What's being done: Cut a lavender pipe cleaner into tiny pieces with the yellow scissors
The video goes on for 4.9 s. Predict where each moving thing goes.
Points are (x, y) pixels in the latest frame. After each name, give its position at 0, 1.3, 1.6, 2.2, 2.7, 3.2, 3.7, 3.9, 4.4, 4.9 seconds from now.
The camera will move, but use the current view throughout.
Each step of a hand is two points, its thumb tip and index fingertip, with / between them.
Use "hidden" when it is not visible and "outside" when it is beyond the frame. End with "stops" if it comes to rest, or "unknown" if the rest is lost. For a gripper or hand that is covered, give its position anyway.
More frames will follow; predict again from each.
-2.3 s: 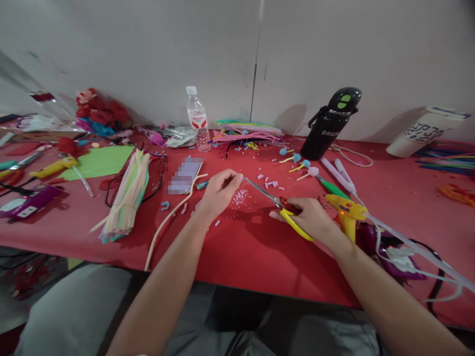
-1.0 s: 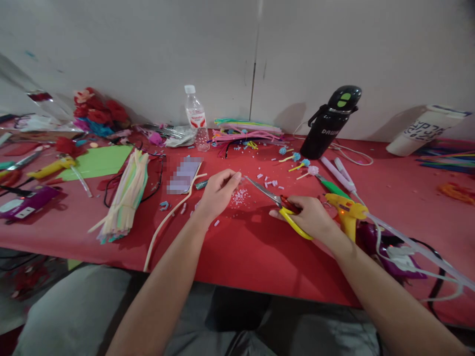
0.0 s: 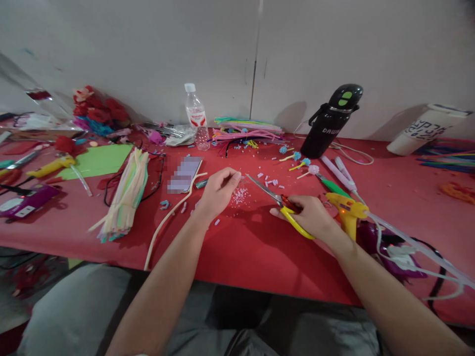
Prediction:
short lavender pipe cleaner piece: (243, 176) (245, 177) (245, 177) (246, 176) (243, 176) (243, 177) (244, 177) (244, 177) (229, 190) hidden
left hand: (241, 175)/(239, 185) (242, 177)/(242, 184) (242, 176)/(242, 183) (243, 176)/(244, 183) (241, 173)/(239, 188) (242, 174)/(238, 189) (242, 175)/(240, 187) (243, 176)/(240, 187) (230, 194)/(211, 202) (228, 198)/(230, 201)

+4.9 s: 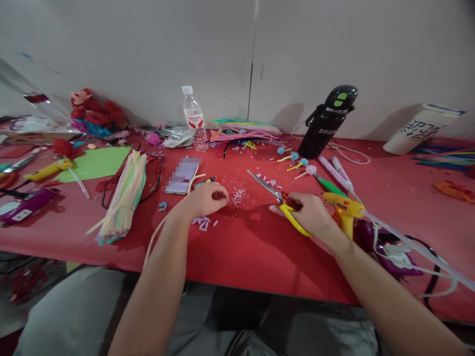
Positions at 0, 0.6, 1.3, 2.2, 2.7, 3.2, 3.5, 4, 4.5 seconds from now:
yellow-handled scissors: (281, 199) (281, 198) (292, 184) (288, 186) (279, 197) (278, 199) stops
short lavender pipe cleaner piece: hidden hidden hidden (245, 168) (240, 178) (238, 175) (241, 178) stops
left hand: (226, 200)/(228, 202) (220, 195)/(219, 199) (250, 180)/(252, 181) (250, 169)/(247, 171) (240, 180)/(238, 185) (237, 176)/(236, 184) (238, 175)/(235, 189) stops
right hand: (276, 210)/(299, 211) (276, 209)/(300, 210) (284, 194)/(305, 201) (282, 197)/(304, 202) (275, 209)/(294, 211) (274, 211)/(293, 212) stops

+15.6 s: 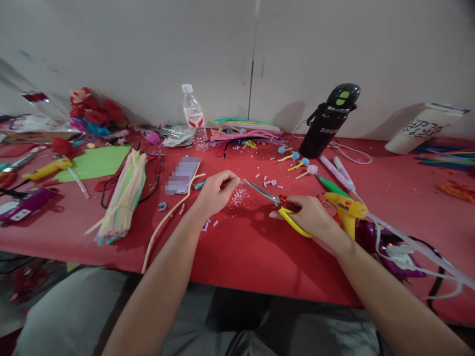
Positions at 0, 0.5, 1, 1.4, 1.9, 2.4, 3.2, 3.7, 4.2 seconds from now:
short lavender pipe cleaner piece: (242, 180) (242, 180) (242, 181) (244, 180) (243, 181) (244, 181) (241, 181) (225, 191) hidden
left hand: (240, 180)/(237, 188) (240, 181)/(237, 188) (240, 182)/(238, 187) (241, 182)/(239, 186) (240, 182)/(238, 185) (241, 183)/(239, 186) (238, 179)/(235, 191) (227, 191)/(217, 199) (220, 190)/(213, 196)
right hand: (273, 215)/(296, 215) (273, 214)/(296, 215) (273, 215)/(296, 215) (274, 215)/(297, 214) (275, 215)/(297, 214) (274, 214)/(296, 215) (274, 216)/(296, 215) (275, 212)/(301, 213) (277, 207)/(303, 208)

